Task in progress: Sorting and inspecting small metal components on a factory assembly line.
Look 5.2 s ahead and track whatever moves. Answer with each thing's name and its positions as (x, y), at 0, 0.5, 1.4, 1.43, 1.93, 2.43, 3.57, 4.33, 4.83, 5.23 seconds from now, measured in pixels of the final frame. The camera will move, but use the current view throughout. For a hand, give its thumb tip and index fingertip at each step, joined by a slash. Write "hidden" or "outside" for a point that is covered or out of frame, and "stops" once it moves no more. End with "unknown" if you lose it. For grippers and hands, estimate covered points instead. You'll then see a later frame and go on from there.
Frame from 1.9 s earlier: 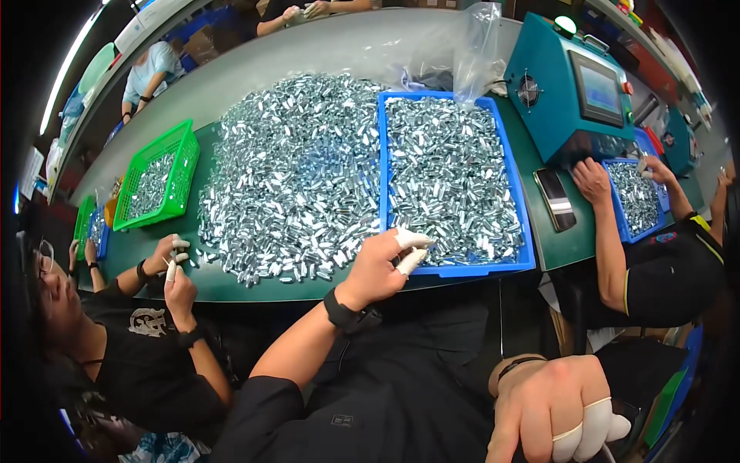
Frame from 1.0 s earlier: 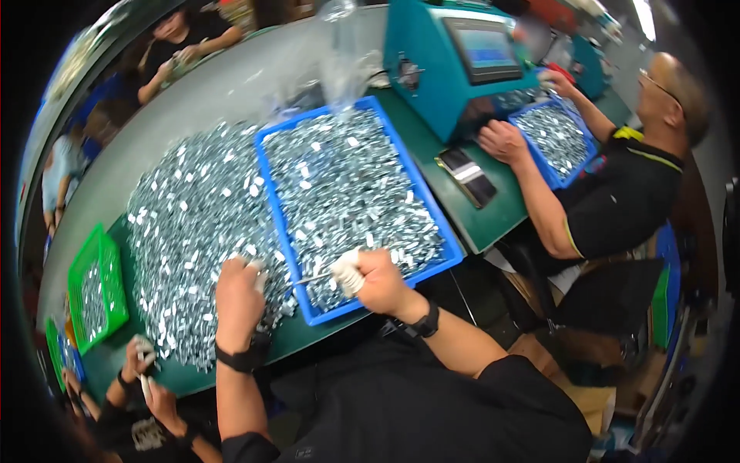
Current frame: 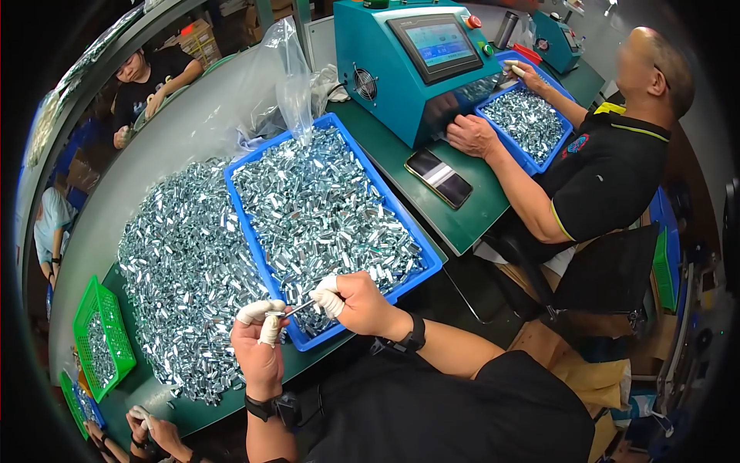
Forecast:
thin metal rod tool: (301, 307) (306, 315) (329, 285) (330, 283) (323, 295) (322, 295) (325, 287) (318, 298) stops
small silver metal part: (283, 315) (301, 317) hidden hidden hidden hidden hidden hidden hidden hidden
left hand: (272, 316)/(266, 304) (299, 315)/(299, 318) (291, 293)/(291, 284) (289, 289)/(288, 278) (238, 296)/(232, 287) (269, 302)/(268, 294) (292, 302)/(288, 289) (216, 297)/(211, 285) (222, 294)/(216, 286) (221, 296)/(215, 285)
right hand: (313, 295)/(316, 301) (311, 305)/(313, 307) (337, 287)/(337, 292) (341, 284)/(340, 289) (336, 289)/(339, 298) (335, 288)/(337, 297) (332, 291)/(336, 298) stops

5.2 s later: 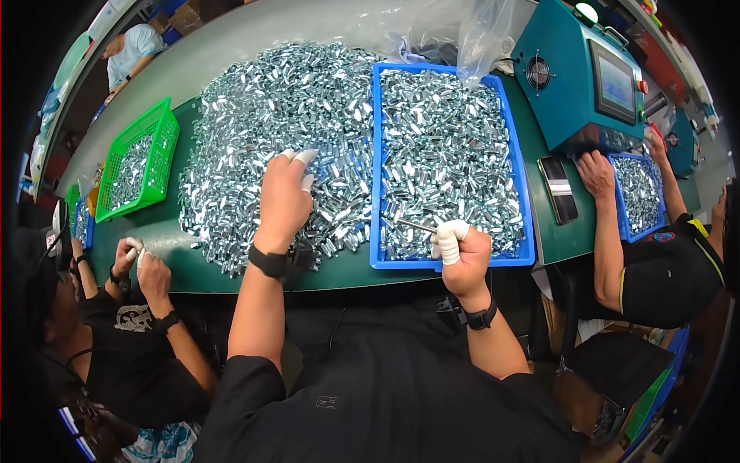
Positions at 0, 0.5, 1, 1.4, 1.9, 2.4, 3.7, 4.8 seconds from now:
small silver metal part: hidden hidden (387, 222) (397, 233) (418, 238) (423, 236) hidden hidden
left hand: (308, 174)/(309, 160) (325, 180)/(327, 174) (377, 225)/(379, 214) (386, 237)/(388, 228) (410, 242)/(411, 234) (416, 243)/(416, 232) (335, 207)/(349, 189) (406, 237)/(403, 237)

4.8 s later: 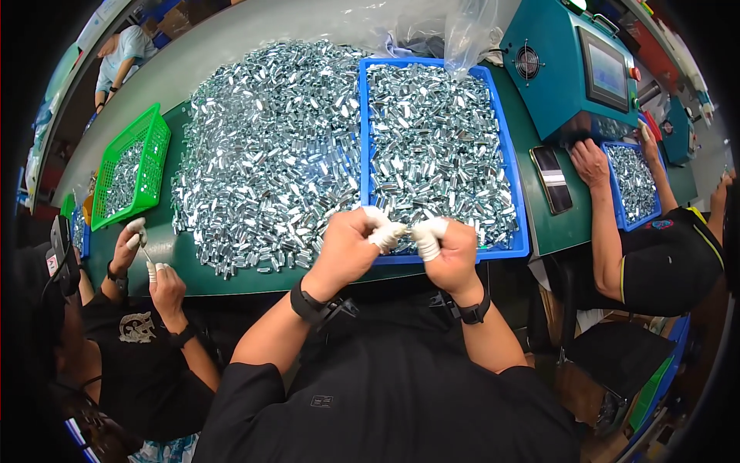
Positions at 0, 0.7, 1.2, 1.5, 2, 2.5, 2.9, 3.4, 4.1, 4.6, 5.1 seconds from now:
thin metal rod tool: (409, 230) (405, 229) (423, 223) (413, 223) (410, 222) (406, 223) (408, 232) (409, 232) (412, 219) (401, 222) (403, 222)
small silver metal part: hidden hidden hidden hidden (355, 202) (377, 216) (405, 230) (404, 230) hidden hidden hidden
left hand: (397, 232)/(393, 232) (410, 236)/(404, 228) (393, 209)/(394, 190) (320, 190)/(326, 172) (345, 202)/(354, 200) (367, 217)/(378, 208) (395, 235)/(403, 225) (395, 233)/(401, 225) (373, 189)/(378, 179) (316, 199)/(324, 183) (365, 222)/(368, 210)
right hand: (419, 226)/(420, 232) (416, 226)/(417, 238) (443, 224)/(437, 232) (435, 223)/(429, 237) (431, 220)/(426, 237) (425, 221)/(422, 235) (412, 228)/(414, 234) (414, 230)/(415, 237) (431, 222)/(429, 227) (421, 223)/(421, 228) (422, 222)/(421, 228)

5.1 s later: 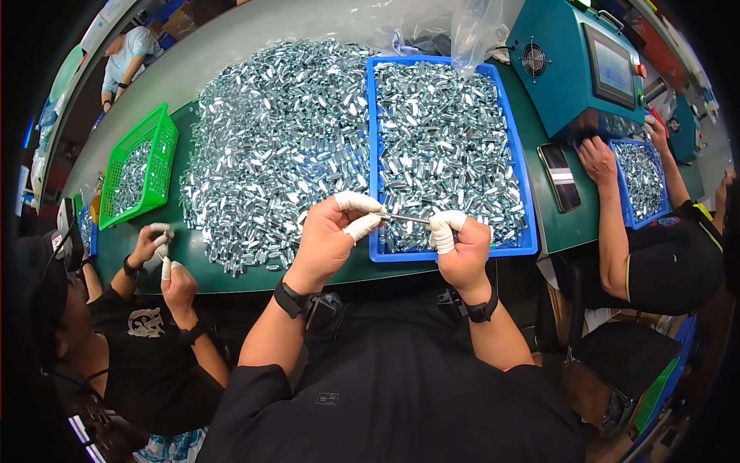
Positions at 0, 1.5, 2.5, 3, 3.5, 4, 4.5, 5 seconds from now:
small silver metal part: hidden hidden (383, 217) (402, 226) (409, 228) hidden hidden hidden
left hand: (375, 219)/(378, 207) (364, 196)/(365, 178) (373, 225)/(377, 215) (396, 239)/(400, 221) (398, 233)/(402, 219) (359, 223)/(371, 203) (357, 241)/(365, 231) (378, 230)/(384, 219)
right hand: (432, 219)/(431, 225) (431, 223)/(430, 226) (422, 224)/(424, 230) (409, 232)/(414, 232) (418, 224)/(420, 229) (435, 219)/(430, 230) (429, 222)/(426, 232) (415, 229)/(418, 232)

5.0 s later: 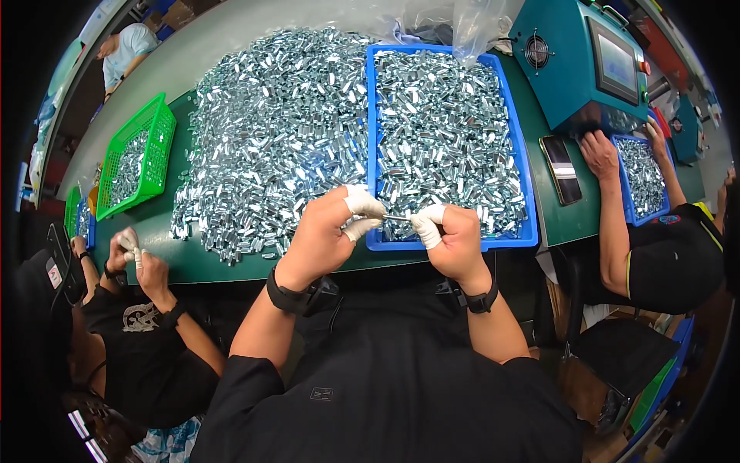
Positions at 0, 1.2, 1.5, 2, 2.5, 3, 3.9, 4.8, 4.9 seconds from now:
small silver metal part: hidden hidden hidden hidden (394, 219) (410, 214) hidden hidden hidden
left hand: (375, 218)/(381, 207) (364, 180)/(364, 154) (341, 227)/(345, 205) (345, 222)/(352, 204) (380, 224)/(393, 208) (405, 226)/(412, 200) (397, 209)/(396, 209) (352, 194)/(359, 176) (352, 193)/(358, 176)
right hand: (413, 218)/(416, 221) (427, 210)/(426, 221) (419, 216)/(421, 220) (422, 214)/(421, 221) (406, 223)/(412, 227) (418, 218)/(417, 224) (415, 219)/(421, 226) (420, 215)/(421, 217) (419, 215)/(421, 217)

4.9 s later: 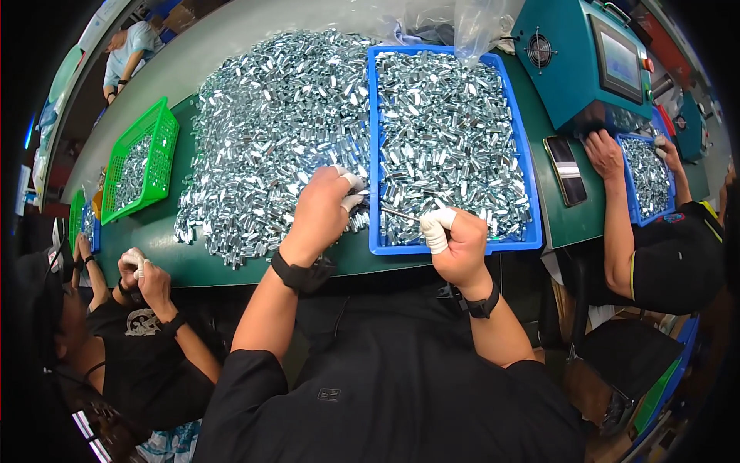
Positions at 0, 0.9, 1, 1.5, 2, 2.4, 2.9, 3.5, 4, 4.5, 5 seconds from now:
small silver metal part: hidden (385, 218) (402, 226) (414, 229) hidden hidden hidden hidden hidden hidden hidden
small silver metal part: hidden hidden hidden hidden hidden hidden (380, 204) (400, 219) (406, 217) hidden hidden
left hand: (354, 197)/(359, 180) (372, 223)/(381, 212) (390, 237)/(397, 224) (402, 231)/(403, 217) (357, 178)/(356, 157) (310, 163)/(308, 151) (368, 204)/(374, 193) (392, 222)/(396, 213) (396, 219)/(401, 212) (375, 153)/(381, 143) (328, 172)/(331, 156)

